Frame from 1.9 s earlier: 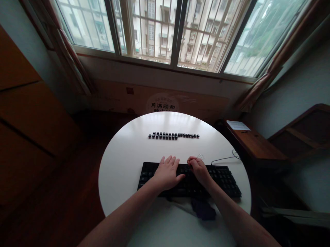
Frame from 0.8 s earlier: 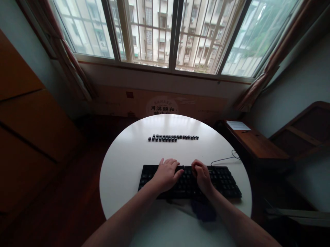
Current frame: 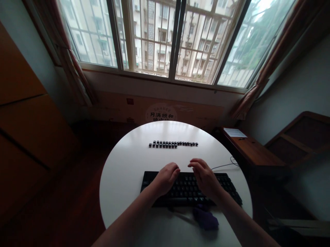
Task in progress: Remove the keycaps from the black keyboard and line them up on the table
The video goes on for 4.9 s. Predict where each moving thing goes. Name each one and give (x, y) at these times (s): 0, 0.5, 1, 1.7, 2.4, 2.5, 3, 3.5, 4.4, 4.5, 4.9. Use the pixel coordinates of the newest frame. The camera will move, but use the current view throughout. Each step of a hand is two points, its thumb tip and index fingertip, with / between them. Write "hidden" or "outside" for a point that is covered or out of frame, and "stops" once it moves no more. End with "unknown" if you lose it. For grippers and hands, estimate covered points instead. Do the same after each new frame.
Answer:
wire keycap puller: (196, 172) hidden hidden hidden (195, 173) (196, 173) (193, 178) (197, 180) hidden hidden hidden
small black keycap: (179, 170) (180, 159) (179, 147) stops
small black keycap: hidden hidden hidden hidden hidden hidden hidden (182, 175) (180, 159) (183, 150) (182, 147)
left hand: (179, 169)/(178, 175) (175, 166)/(174, 174) (175, 168)/(171, 179) (175, 169)/(171, 180) (184, 197)/(190, 187) (184, 197)/(190, 187) (184, 197)/(191, 187) (185, 178)/(182, 180) (177, 166)/(178, 170) (176, 165)/(178, 167) (176, 168)/(181, 167)
right hand: (195, 169)/(188, 168) (181, 162)/(180, 160) (180, 148)/(179, 146) (187, 140)/(185, 143) (191, 167)/(193, 176) (191, 166)/(193, 175) (189, 173)/(190, 179) (196, 177)/(192, 185) (182, 161)/(181, 158) (185, 152)/(183, 150) (183, 149)/(182, 147)

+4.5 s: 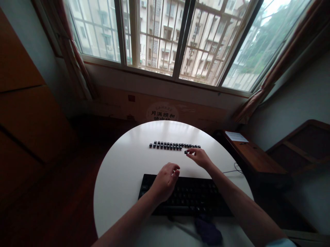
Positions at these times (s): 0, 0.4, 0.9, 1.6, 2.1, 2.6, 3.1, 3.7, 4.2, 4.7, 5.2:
wire keycap puller: hidden hidden hidden (210, 175) (205, 177) (203, 183) (211, 195) (197, 186) (195, 179) (193, 173) (192, 167)
small black keycap: hidden hidden hidden hidden hidden hidden (189, 185) (187, 179) (181, 161) (184, 158) (182, 164)
left hand: (180, 171)/(181, 172) (181, 175)/(185, 173) (188, 187)/(192, 183) (195, 203)/(198, 190) (197, 208)/(199, 190) (197, 207)/(200, 191) (194, 187)/(189, 189) (188, 180)/(187, 186) (182, 180)/(179, 186) (180, 178)/(177, 184) (178, 171)/(178, 163)
right hand: (187, 155)/(186, 153) (185, 151)/(184, 148) (186, 150)/(184, 147) (211, 170)/(206, 176) (200, 169)/(202, 179) (201, 176)/(201, 187) (215, 194)/(209, 204) (190, 185)/(184, 180) (185, 155)/(183, 156) (185, 160)/(182, 156) (184, 163)/(180, 161)

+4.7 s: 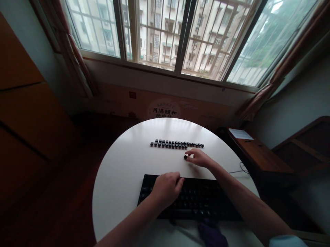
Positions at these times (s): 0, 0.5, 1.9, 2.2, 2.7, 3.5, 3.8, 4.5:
wire keycap puller: (197, 174) (195, 168) (219, 178) (223, 188) (227, 191) (211, 190) (205, 185) (203, 182)
small black keycap: (186, 157) (184, 164) (189, 176) hidden hidden hidden hidden hidden
left hand: (182, 179)/(178, 185) (179, 172)/(179, 163) (188, 181)/(187, 178) (188, 187)/(189, 183) (189, 188)/(189, 185) (190, 187)/(191, 182) (194, 187)/(194, 179) (186, 183)/(189, 180)
right hand: (187, 159)/(184, 155) (187, 163)/(182, 161) (209, 179)/(205, 175) (214, 189)/(209, 185) (221, 191)/(216, 186) (204, 191)/(200, 184) (200, 185)/(197, 182) (200, 187)/(197, 184)

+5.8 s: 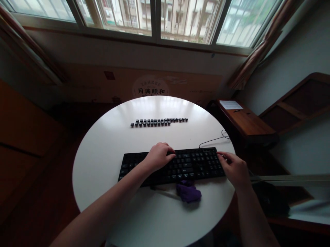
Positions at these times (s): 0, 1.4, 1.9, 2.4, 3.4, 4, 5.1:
wire keycap puller: (227, 161) (179, 125) (182, 124) (186, 122) (187, 154) (189, 157) (178, 147)
small black keycap: hidden hidden hidden hidden hidden (172, 152) (166, 146)
left hand: (175, 156)/(175, 155) (163, 148)/(160, 155) (163, 150)/(160, 155) (164, 151)/(162, 151) (177, 162)/(172, 148) (176, 158)/(174, 151) (168, 148)/(169, 152)
right hand: (219, 156)/(217, 154) (174, 125)/(173, 124) (173, 125)/(172, 122) (188, 113)/(179, 118) (183, 148)/(184, 157) (189, 151)/(187, 159) (172, 146)/(167, 145)

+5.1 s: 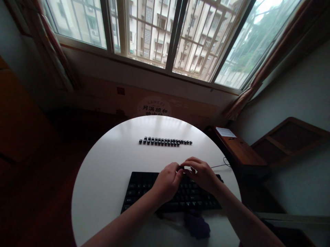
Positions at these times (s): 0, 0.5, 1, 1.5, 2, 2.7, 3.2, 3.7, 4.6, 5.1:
wire keycap puller: (192, 170) (197, 162) (201, 154) (204, 148) (203, 175) (204, 180) (203, 190) (201, 181) hidden hidden
small black keycap: (181, 167) (181, 143) stops
wide black keycap: hidden hidden hidden hidden hidden hidden (187, 181) (185, 175) (186, 153) (185, 146)
left hand: (182, 170)/(182, 174) (178, 175)/(173, 177) (178, 176)/(173, 177) (181, 180)/(178, 179) (189, 200)/(196, 187) (189, 200)/(195, 188) (187, 179)/(185, 183) (184, 175)/(181, 181) (179, 169)/(175, 174) (180, 173)/(175, 178)
right hand: (186, 169)/(181, 166) (183, 145)/(181, 143) (183, 145)/(181, 142) (211, 141)/(196, 144) (202, 164)/(200, 174) (203, 173)/(200, 182) (205, 190)/(198, 196) (199, 181)/(194, 183) (188, 155)/(188, 153) (188, 146)/(186, 144)

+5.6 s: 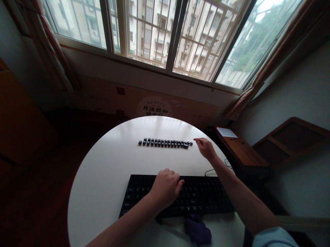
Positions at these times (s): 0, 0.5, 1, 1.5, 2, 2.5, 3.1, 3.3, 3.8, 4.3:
wire keycap puller: hidden (214, 180) (209, 176) (210, 182) (212, 191) (206, 181) hidden hidden hidden (221, 173)
small black keycap: hidden hidden hidden hidden (200, 184) (198, 178) (196, 147) (192, 147) stops
left hand: (182, 181)/(177, 185) (198, 206)/(204, 192) (202, 202)/(206, 191) (202, 203)/(206, 191) (198, 182)/(196, 187) (197, 178)/(194, 183) (192, 173)/(193, 175) (193, 174)/(193, 177) (193, 174)/(193, 177) (202, 194)/(203, 186)
right hand: (196, 140)/(193, 141) (211, 172)/(210, 179) (204, 170)/(203, 177) (210, 174)/(207, 181) (215, 188)/(205, 195) (201, 180)/(196, 176) (195, 149)/(194, 147) (192, 147)/(191, 146) (191, 147)/(190, 145) (224, 164)/(214, 170)

